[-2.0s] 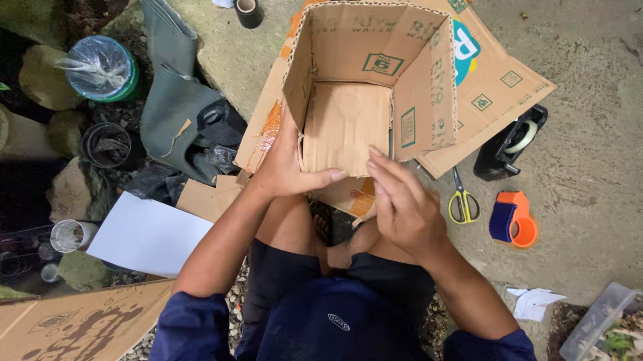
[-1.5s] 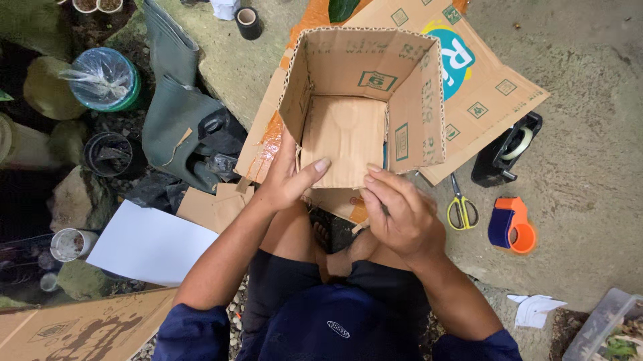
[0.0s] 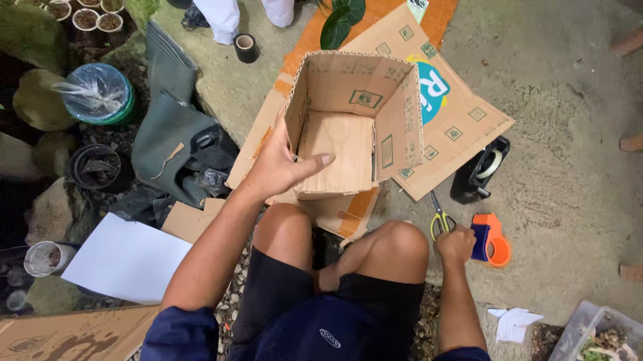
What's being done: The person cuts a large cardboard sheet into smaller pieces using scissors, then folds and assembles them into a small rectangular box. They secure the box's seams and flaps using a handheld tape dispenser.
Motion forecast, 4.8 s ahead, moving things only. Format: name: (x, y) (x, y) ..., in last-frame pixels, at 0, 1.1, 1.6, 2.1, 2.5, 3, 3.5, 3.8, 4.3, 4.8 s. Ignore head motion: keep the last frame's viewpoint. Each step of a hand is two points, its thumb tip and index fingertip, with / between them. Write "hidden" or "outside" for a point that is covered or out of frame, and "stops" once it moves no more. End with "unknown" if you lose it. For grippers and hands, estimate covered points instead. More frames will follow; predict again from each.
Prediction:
small brown cardboard box: (350, 125) (366, 139) (370, 134) (369, 131) (365, 127) (357, 163) (368, 179) (364, 172) (342, 149) (365, 115)
yellow-handled scissors: (441, 219) (591, 175) (557, 132) (500, 59) (478, 57) (445, 94) (452, 119) (471, 88) (510, 24) outside
left hand: (328, 158)/(311, 98) (334, 171)/(309, 98) (331, 167)/(313, 91) (331, 166)/(312, 87) (332, 165)/(306, 79) (376, 96)/(378, 83) (377, 117)/(378, 113) (374, 102)/(374, 98) (358, 88)/(372, 77) (353, 200)/(351, 158)
right hand: (446, 226)/(456, 219) (584, 178)/(601, 155) unknown

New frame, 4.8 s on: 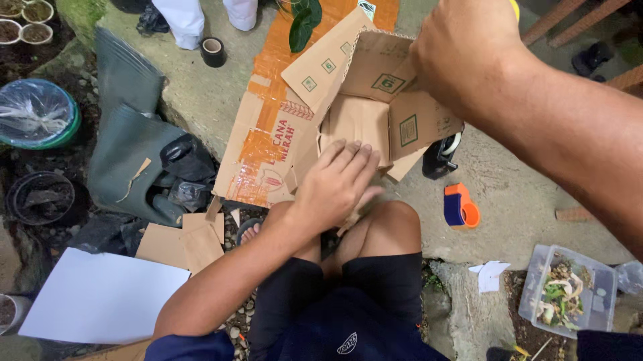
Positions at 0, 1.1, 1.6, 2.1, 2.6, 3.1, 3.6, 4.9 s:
small brown cardboard box: (382, 108) (385, 110) (396, 132) (402, 147) (406, 129) (404, 129) (406, 142) (414, 192)
yellow-handled scissors: (512, 12) (442, 78) (498, 86) (554, 104) (539, 107) (592, 113) (581, 141) (517, 213)
left hand: (377, 185)/(375, 147) (364, 178)/(378, 154) (365, 197)/(379, 179) (376, 212)/(381, 189) (417, 195)/(441, 134) (400, 200)/(437, 148) (402, 200)/(441, 164) (400, 222)/(432, 207)
right hand: (447, 64)/(454, 58) (468, 69)/(469, 45) (535, 100)/(551, 75) (559, 133)/(589, 113) (539, 141)/(575, 125) (592, 150)/(630, 129) (578, 179)/(627, 154) (514, 235)/(558, 236)

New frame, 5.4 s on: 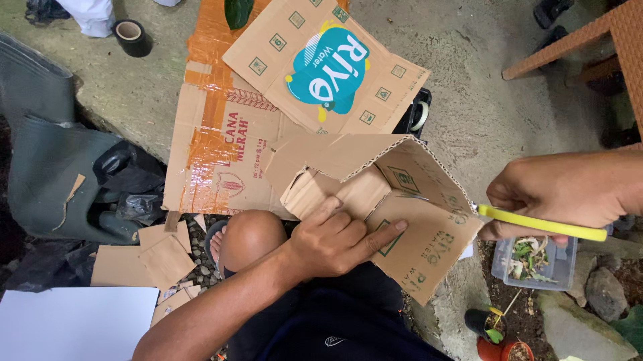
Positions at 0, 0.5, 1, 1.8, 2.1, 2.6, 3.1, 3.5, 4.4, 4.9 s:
small brown cardboard box: (384, 201) (389, 208) (389, 205) (379, 131) (384, 128) (400, 121) (397, 122) (400, 129) (402, 135) (402, 135)
yellow-handled scissors: (487, 212) (491, 212) (513, 216) (449, 45) (451, 65) (545, 48) (501, 23) (466, 40) (463, 59) (439, 69)
left hand: (372, 232)/(404, 223) (375, 236)/(410, 228) (375, 241)/(404, 227) (348, 124)/(300, 65) (343, 139)/(337, 65) (359, 125)/(350, 76) (354, 128)/(339, 93) (356, 132)/(349, 99) (357, 137)/(352, 95) (357, 138)/(352, 97)
right hand: (490, 241)/(530, 234) (497, 236)/(533, 228) (518, 239)/(555, 224) (430, 102)/(451, 82) (443, 114)/(467, 91) (521, 110)/(570, 63) (521, 61)/(543, 9) (526, 3)/(546, 10) (520, 24)/(535, 24) (495, 46)/(515, 49)

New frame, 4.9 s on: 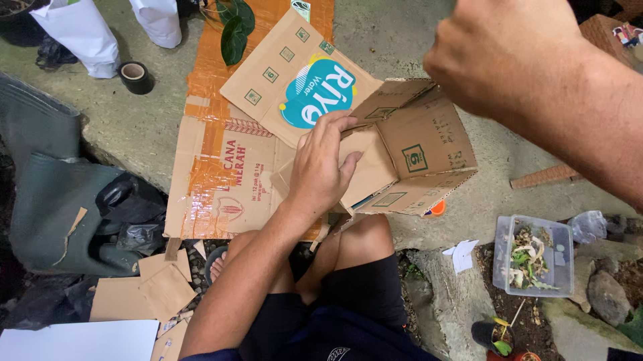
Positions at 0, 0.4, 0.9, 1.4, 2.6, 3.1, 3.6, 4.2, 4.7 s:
small brown cardboard box: (400, 150) (399, 151) (393, 150) (380, 149) (360, 134) (344, 134) (350, 134) (333, 139) (347, 141)
yellow-handled scissors: (427, 90) (454, 71) (493, 42) (485, 68) (395, 111) (412, 203) (389, 207) stops
left hand: (358, 156)/(352, 120) (358, 155)/(351, 119) (359, 157)/(350, 119) (354, 154)/(345, 119) (334, 145)/(320, 115) (320, 147)/(293, 117) (323, 150)/(288, 104) (313, 184)/(299, 165) (318, 187)/(310, 154)
right hand: (473, 68)/(491, 70) (449, 86)/(470, 88) (437, 104)/(454, 89) (418, 109)/(438, 108) (427, 102)/(439, 82) (401, 201)/(414, 203) (365, 206)/(395, 166) (351, 187)/(340, 168) (362, 203)/(366, 178)

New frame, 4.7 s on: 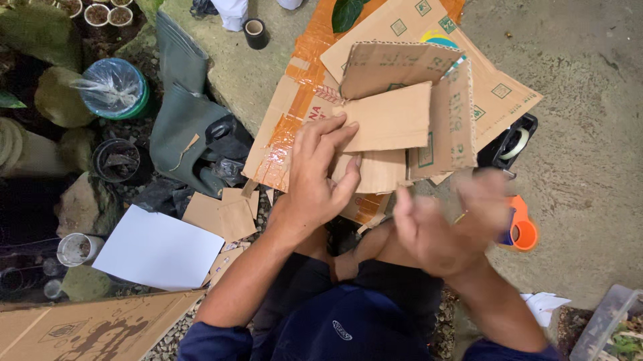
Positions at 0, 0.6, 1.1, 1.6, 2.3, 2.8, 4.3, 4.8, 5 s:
small brown cardboard box: (402, 120) (403, 102) (413, 114) (408, 130) (384, 140) (372, 132) (386, 143) (386, 145) (373, 143)
left hand: (356, 160)/(353, 124) (352, 109)/(361, 87) (356, 117)/(356, 105) (358, 131)/(353, 117) (337, 144)/(328, 131) (331, 136)/(322, 123) (338, 168)/(333, 153) (338, 175)/(357, 141) (337, 173)/(355, 142)
right hand: (387, 192)/(398, 166) (378, 148)/(370, 108) (375, 155)/(371, 125) (344, 198)/(348, 176) (376, 137)/(408, 127) (357, 132)/(372, 125) (362, 181)/(360, 148) (397, 163)/(420, 150) (397, 160)/(400, 144)

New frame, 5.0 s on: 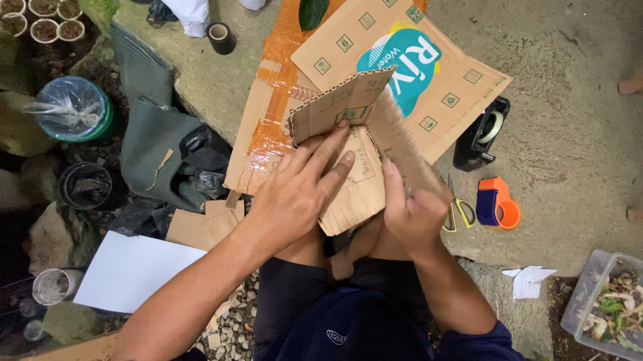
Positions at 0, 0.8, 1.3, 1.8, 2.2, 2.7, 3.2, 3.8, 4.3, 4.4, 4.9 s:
small brown cardboard box: (364, 150) (341, 162) (349, 156) (350, 162) (347, 162) (338, 164) (337, 145) (342, 158) (340, 155) (343, 154) (354, 168)
left hand: (331, 185)/(346, 152) (322, 193)/(322, 172) (322, 186)/(333, 169) (322, 190)/(338, 173) (306, 209)/(331, 180) (296, 218)/(309, 180) (315, 147)/(312, 148) (315, 155)/(313, 153) (309, 147)/(309, 144) (310, 148)/(313, 139) (300, 175)/(326, 140)
right hand: (391, 164)/(391, 148) (380, 184)/(346, 148) (371, 159)/(381, 115) (359, 126)/(365, 118) (360, 126)/(373, 125) (338, 182)/(330, 161) (332, 200)/(315, 171) (419, 164)/(417, 146) (386, 181)/(380, 155) (375, 186)/(381, 154) (367, 179)/(377, 150)

